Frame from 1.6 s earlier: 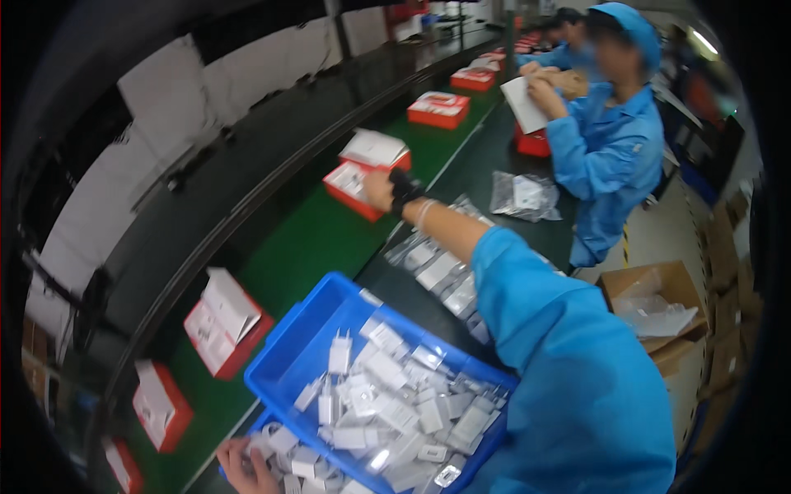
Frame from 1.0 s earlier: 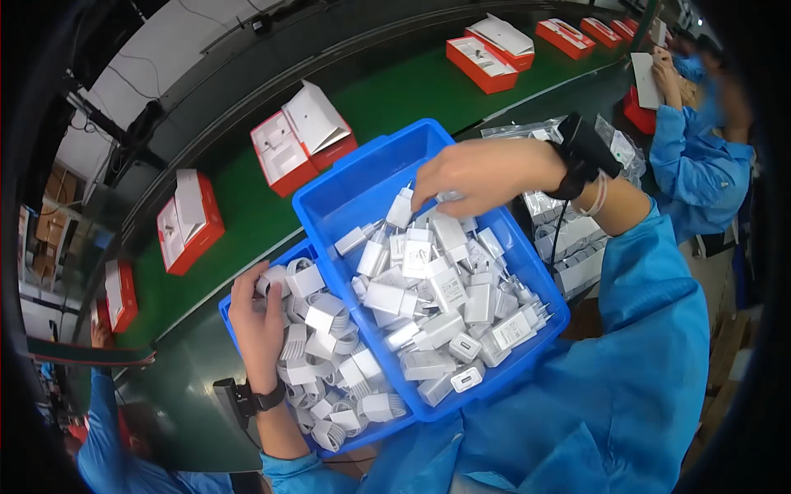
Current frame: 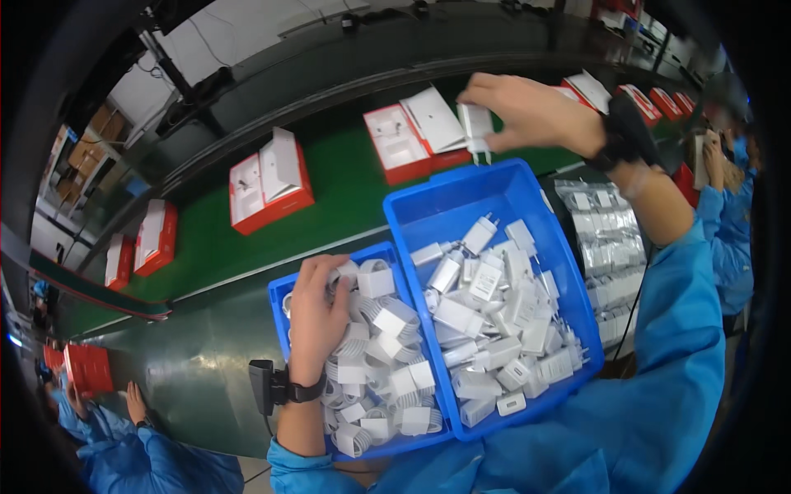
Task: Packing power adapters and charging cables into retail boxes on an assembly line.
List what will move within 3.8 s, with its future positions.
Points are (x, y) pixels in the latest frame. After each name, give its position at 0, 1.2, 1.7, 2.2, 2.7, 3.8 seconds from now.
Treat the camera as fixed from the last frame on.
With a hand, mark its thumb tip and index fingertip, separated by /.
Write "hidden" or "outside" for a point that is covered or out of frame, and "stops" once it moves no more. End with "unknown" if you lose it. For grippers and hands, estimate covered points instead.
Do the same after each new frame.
coiled white charging cable: (342, 275) (338, 272) (350, 266) (458, 133) hidden hidden
left hand: (344, 282)/(344, 260) (339, 279)/(331, 252) (327, 259)/(336, 235) (352, 267)/(348, 233) (356, 269)/(359, 245) (352, 274)/(359, 260)
right hand: (495, 141)/(472, 105) (394, 139)/(381, 131) (362, 286)/(338, 250) (457, 142)/(462, 122) (471, 143)/(480, 132) (509, 244)/(493, 220)

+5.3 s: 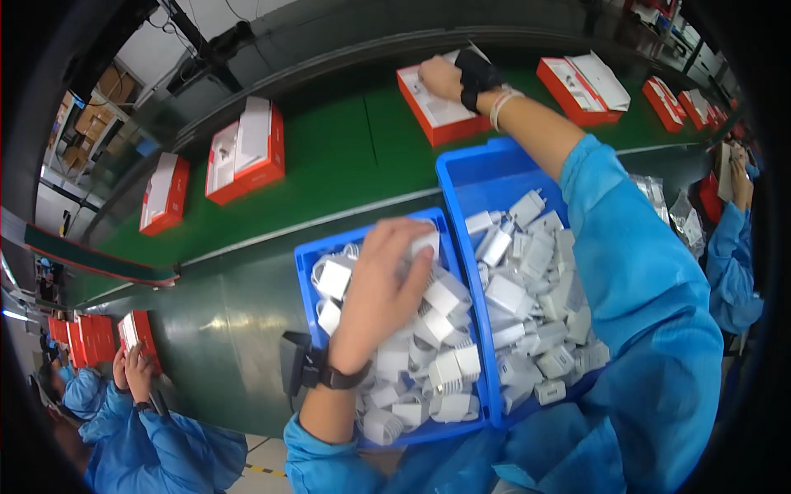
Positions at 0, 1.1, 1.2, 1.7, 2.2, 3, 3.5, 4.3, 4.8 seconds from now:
coiled white charging cable: (423, 245) (435, 124) (472, 95) (482, 104) hidden hidden hidden hidden hidden
white power adapter: (528, 207) (528, 207) (528, 207) (528, 207) (517, 212) (531, 173) (528, 175) (333, 73) (334, 92)
left hand: (422, 253)/(426, 227) (350, 222)/(340, 197) (353, 224)/(346, 199) (355, 229)/(354, 211) (358, 226)/(362, 214) (365, 227)/(370, 216) (373, 228)/(378, 222) (397, 234)/(403, 227) (394, 238)/(400, 229)
right hand: (418, 81)/(423, 76) (448, 144)/(426, 118) (476, 109)/(456, 90) (492, 112)/(477, 101) (528, 214)/(506, 202) (511, 188)/(510, 166) (515, 172)/(486, 145) (327, 94)/(333, 61) (335, 105)/(334, 82)

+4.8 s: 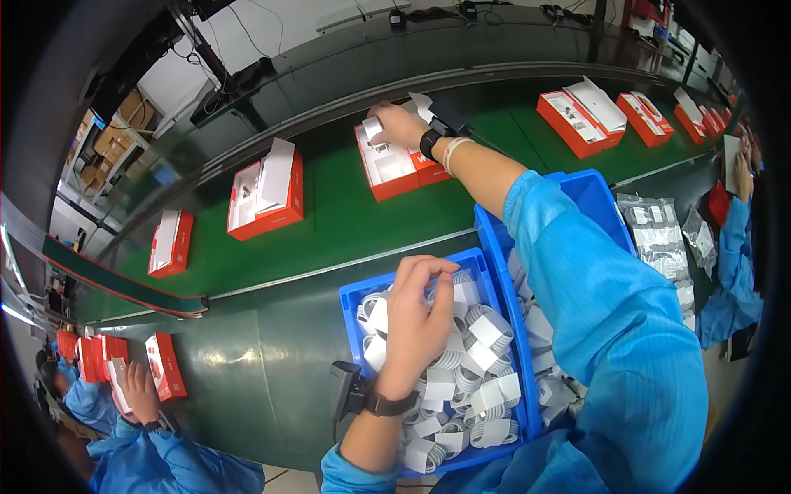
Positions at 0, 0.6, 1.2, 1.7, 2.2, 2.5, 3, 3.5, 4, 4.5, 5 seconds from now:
coiled white charging cable: (488, 330) (488, 330) (488, 330) (488, 330) (483, 339) (466, 278) (472, 144) (493, 143) hidden hidden hidden
white power adapter: (564, 286) (564, 286) (564, 286) (564, 286) (564, 286) (564, 286) (564, 286) (564, 286) (555, 292) (670, 211) hidden
left hand: (446, 277)/(451, 268) (424, 271)/(427, 263) (404, 258)/(403, 248) (417, 259)/(416, 251) (414, 265)/(415, 260) (413, 266)/(414, 259) (412, 269)/(413, 263) (407, 269)/(411, 263) (407, 260)/(411, 255) (418, 261)/(422, 257) (412, 258)/(417, 254)
right hand: (374, 143)/(372, 119) (352, 144)/(343, 142) (505, 330)/(487, 316) (513, 340)/(489, 334) (500, 341)/(477, 323) (492, 278)/(466, 253) (482, 152)/(468, 138) (498, 151)/(492, 142) (573, 296)/(546, 298) (680, 233)/(667, 190) unknown

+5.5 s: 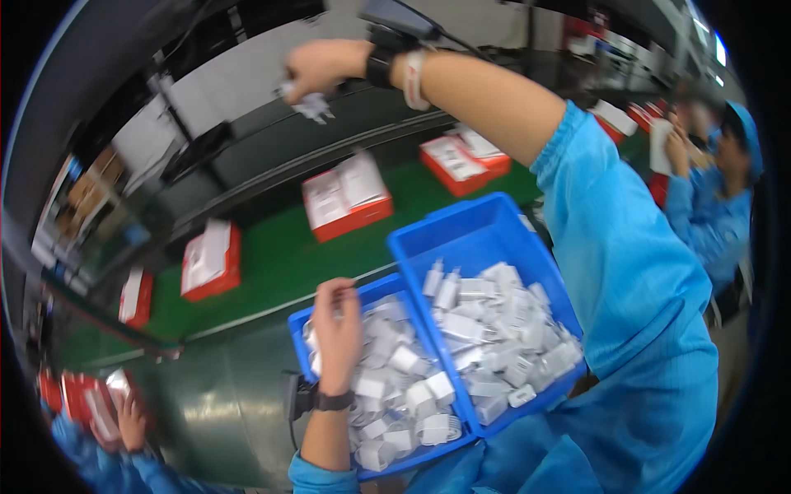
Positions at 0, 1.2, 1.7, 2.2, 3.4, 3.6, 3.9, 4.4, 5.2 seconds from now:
coiled white charging cable: hidden hidden hidden (370, 311) (404, 179) (407, 176) hidden hidden hidden
white power adapter: (477, 290) (477, 290) (477, 290) (477, 290) (477, 290) (477, 290) (477, 290) (461, 284) (262, 189)
left hand: (351, 292)/(352, 285) (351, 307)/(349, 299) (333, 293)/(333, 286) (334, 300)/(331, 283) (373, 282)/(368, 263) (369, 284)/(362, 265) (369, 286)/(366, 269) (355, 284)/(360, 272) (332, 339)/(335, 328)
right hand: (292, 104)/(306, 90) (336, 177)/(339, 173) (366, 281)/(351, 276) (375, 310)/(357, 298) (415, 183)/(406, 171) (416, 183)/(405, 170) (421, 183)/(417, 181) (473, 293)/(453, 276) (249, 188)/(258, 174)

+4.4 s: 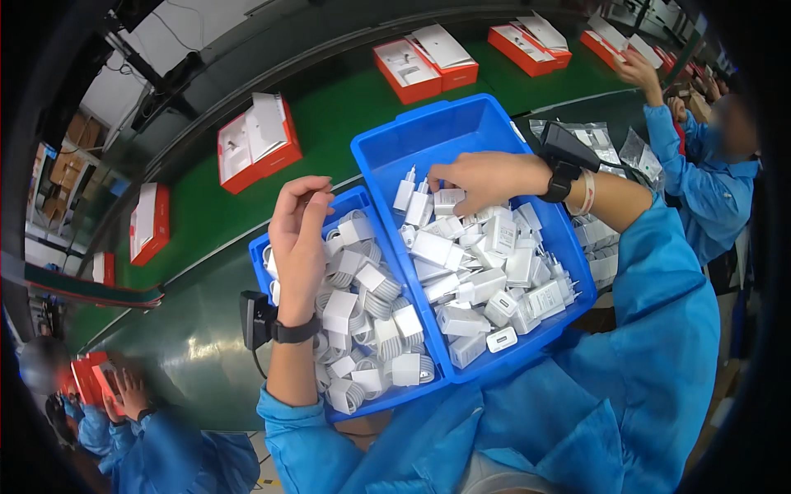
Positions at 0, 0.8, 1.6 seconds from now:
white power adapter: (450, 200) (226, 102) (278, 106)
coiled white charging cable: hidden (306, 257) (326, 246)
left hand: (323, 197)/(329, 183) (304, 258)/(307, 247) (329, 248)/(327, 232)
right hand: (464, 212)/(444, 189) (216, 103)/(225, 87) (278, 107)/(285, 90)

